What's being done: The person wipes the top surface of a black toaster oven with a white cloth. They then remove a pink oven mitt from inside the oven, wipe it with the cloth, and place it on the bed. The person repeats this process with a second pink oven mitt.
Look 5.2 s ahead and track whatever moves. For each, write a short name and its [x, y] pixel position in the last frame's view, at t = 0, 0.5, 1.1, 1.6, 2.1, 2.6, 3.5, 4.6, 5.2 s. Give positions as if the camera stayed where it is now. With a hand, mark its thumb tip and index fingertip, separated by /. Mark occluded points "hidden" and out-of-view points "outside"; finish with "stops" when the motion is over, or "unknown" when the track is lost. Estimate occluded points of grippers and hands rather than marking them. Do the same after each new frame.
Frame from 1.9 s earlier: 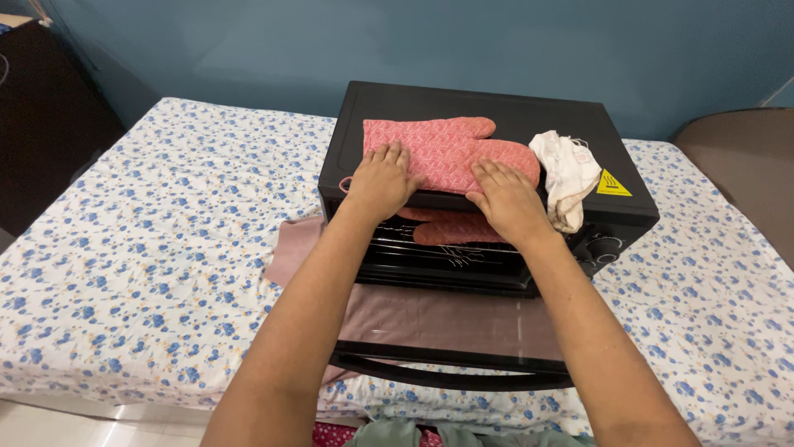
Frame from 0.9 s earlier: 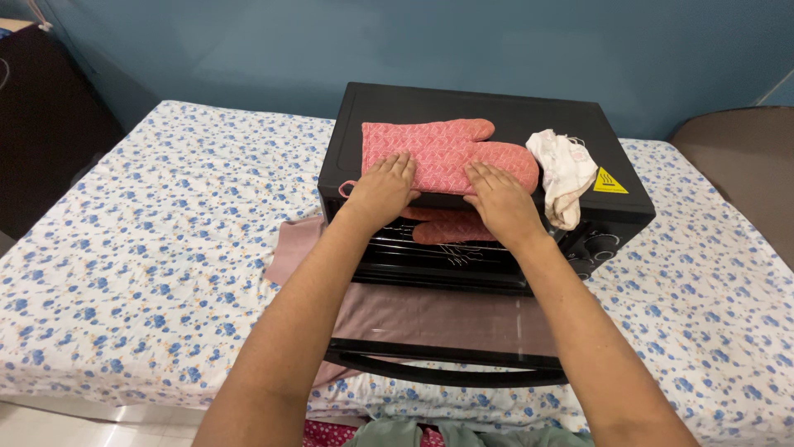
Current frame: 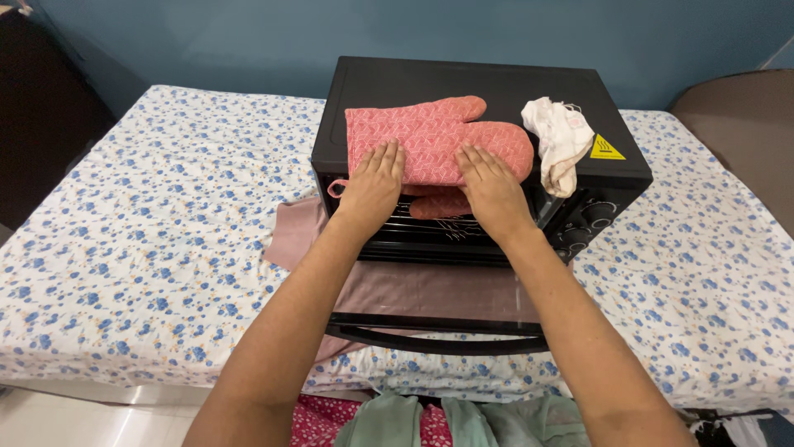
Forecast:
pink oven mitt: [434, 147] [439, 165] [459, 201] [485, 229] [528, 249] [591, 269] [713, 301] [709, 288] [688, 280]
left hand: [392, 177]/[397, 145] [395, 199]/[400, 165] [414, 232]/[420, 198] [433, 261]/[441, 226] [453, 281]/[473, 243] [500, 292]/[522, 258] [583, 315]/[609, 288] [601, 307]/[622, 285] [590, 299]/[611, 280]
right hand: [463, 184]/[460, 151] [472, 199]/[465, 170] [491, 235]/[483, 204] [511, 269]/[503, 237] [545, 290]/[535, 258] [588, 315]/[583, 280] [665, 358]/[670, 323] [675, 347]/[677, 319] [666, 333]/[665, 308]

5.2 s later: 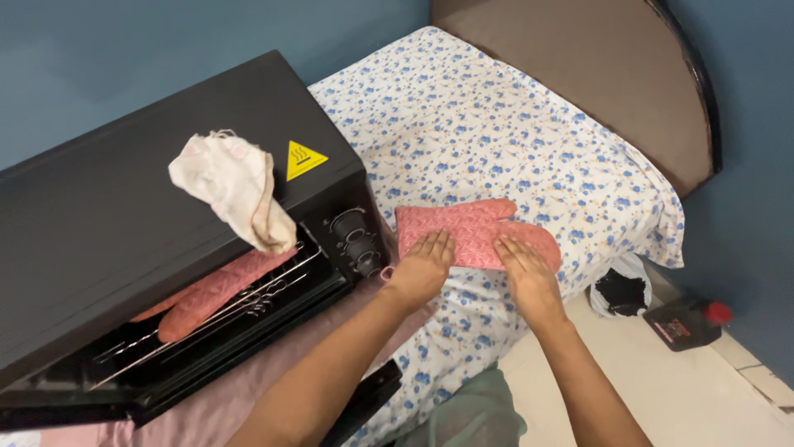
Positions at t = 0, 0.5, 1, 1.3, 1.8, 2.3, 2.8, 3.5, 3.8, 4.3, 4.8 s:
pink oven mitt: [475, 236] [466, 217] [462, 215] [462, 215] [460, 214] [458, 211] [457, 213] [446, 279] stops
pink oven mitt: [221, 289] [221, 289] [221, 289] [221, 289] [221, 289] [221, 289] [221, 289] [221, 289] [221, 289] [221, 289] [211, 336]
left hand: [439, 264]/[448, 235] [436, 254]/[443, 227] [441, 263]/[444, 236] [442, 267]/[444, 238] [434, 267]/[442, 239] [446, 264]/[444, 233] [453, 263]/[445, 229] [431, 292]/[432, 266] [420, 294]/[420, 273] [344, 310]/[338, 277] [292, 313]/[279, 284]
right hand: [510, 265]/[499, 241] [501, 244]/[488, 224] [495, 247]/[485, 228] [488, 256]/[485, 230] [484, 253]/[483, 231] [478, 247]/[483, 224] [475, 249]/[481, 225] [472, 283]/[478, 265] [453, 298]/[456, 278] [366, 323]/[364, 294] [314, 312]/[313, 282]

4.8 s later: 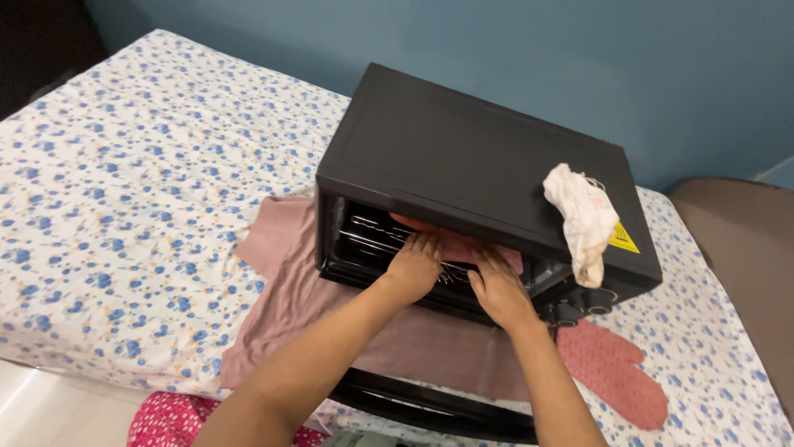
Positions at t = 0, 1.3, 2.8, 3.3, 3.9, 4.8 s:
pink oven mitt: [458, 245] [442, 230] [370, 233] [375, 178] [371, 133] [381, 112]
left hand: [439, 268]/[436, 240] [421, 259]/[427, 235] [373, 275]/[372, 223] [361, 218]/[362, 176] [360, 176]/[360, 147] [388, 146]/[369, 118]
right hand: [472, 273]/[477, 249] [462, 265]/[460, 241] [470, 262]/[437, 220] [439, 209]/[415, 176] [418, 178]/[405, 145] [411, 145]/[408, 125]

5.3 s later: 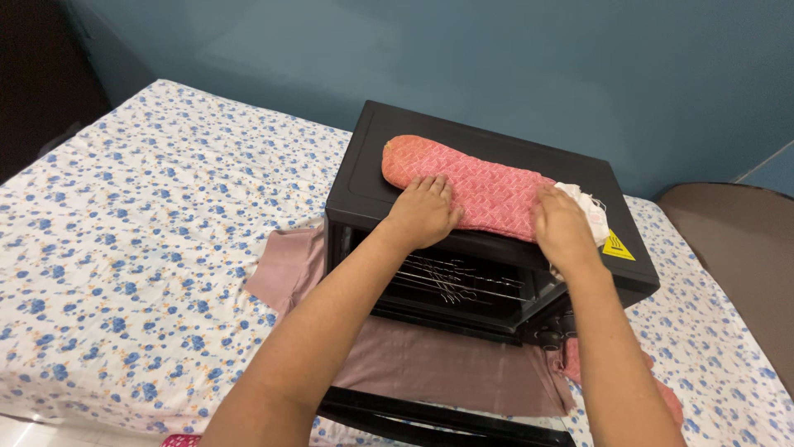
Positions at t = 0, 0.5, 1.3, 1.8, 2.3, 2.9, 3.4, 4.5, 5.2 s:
white cloth: [587, 215] [560, 215] [553, 200] [456, 177] [462, 190] [485, 192] [520, 198] [463, 164] [495, 172]
left hand: [460, 208]/[447, 181] [459, 207]/[447, 181] [457, 206]/[446, 179] [456, 208]/[444, 186] [457, 210]/[446, 186] [455, 211]/[445, 183] [455, 210]/[445, 182] [446, 192]/[433, 163] [443, 193]/[432, 165]
right hand: [535, 207]/[539, 190] [554, 211]/[557, 189] [563, 186]/[555, 179] [456, 186]/[452, 173] [464, 200]/[455, 179] [496, 209]/[482, 190] [533, 215]/[519, 195] [454, 182]/[460, 162] [495, 190]/[500, 170]

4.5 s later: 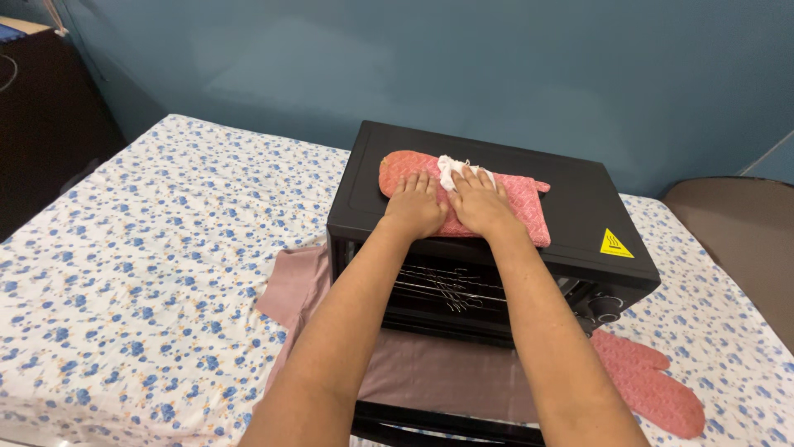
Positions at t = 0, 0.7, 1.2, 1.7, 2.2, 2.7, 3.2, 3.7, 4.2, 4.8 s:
white cloth: [457, 174] [489, 179] [505, 179] [510, 171] [476, 178] [443, 179] [444, 188] [464, 198] [517, 200] [464, 184]
right hand: [451, 192]/[456, 172] [492, 196]/[496, 177] [509, 196]/[513, 178] [520, 185]/[521, 172] [482, 192]/[478, 184] [449, 201]/[441, 179] [453, 208]/[445, 184] [470, 220]/[467, 199] [517, 221]/[518, 204] [462, 200]/[469, 178]

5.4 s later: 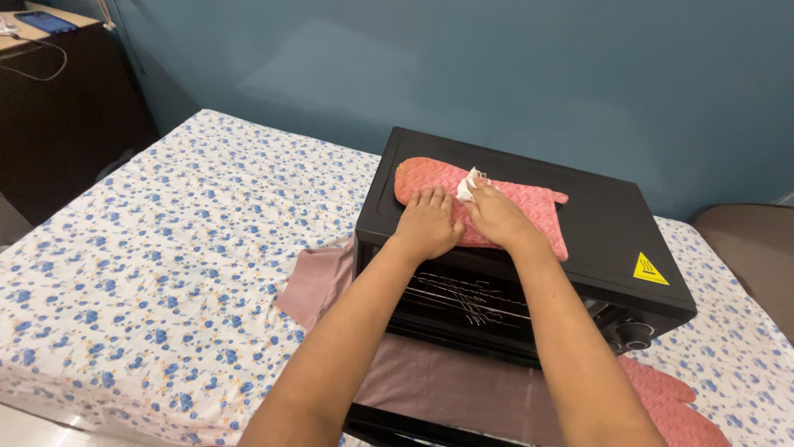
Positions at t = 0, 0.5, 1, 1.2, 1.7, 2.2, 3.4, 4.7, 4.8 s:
white cloth: [470, 185] [458, 178] [417, 179] [412, 182] [412, 176] [419, 169] [489, 180] [493, 206] [492, 210]
left hand: [458, 221]/[445, 190] [457, 224]/[447, 192] [457, 226]/[454, 202] [456, 228]/[453, 214] [458, 224]/[447, 198] stops
right hand: [468, 201]/[474, 178] [457, 192]/[460, 174] [422, 188]/[415, 179] [418, 191]/[406, 181] [424, 178]/[407, 171] [435, 173]/[420, 162] [496, 194]/[495, 174] [474, 219]/[469, 198] [469, 221]/[460, 201]

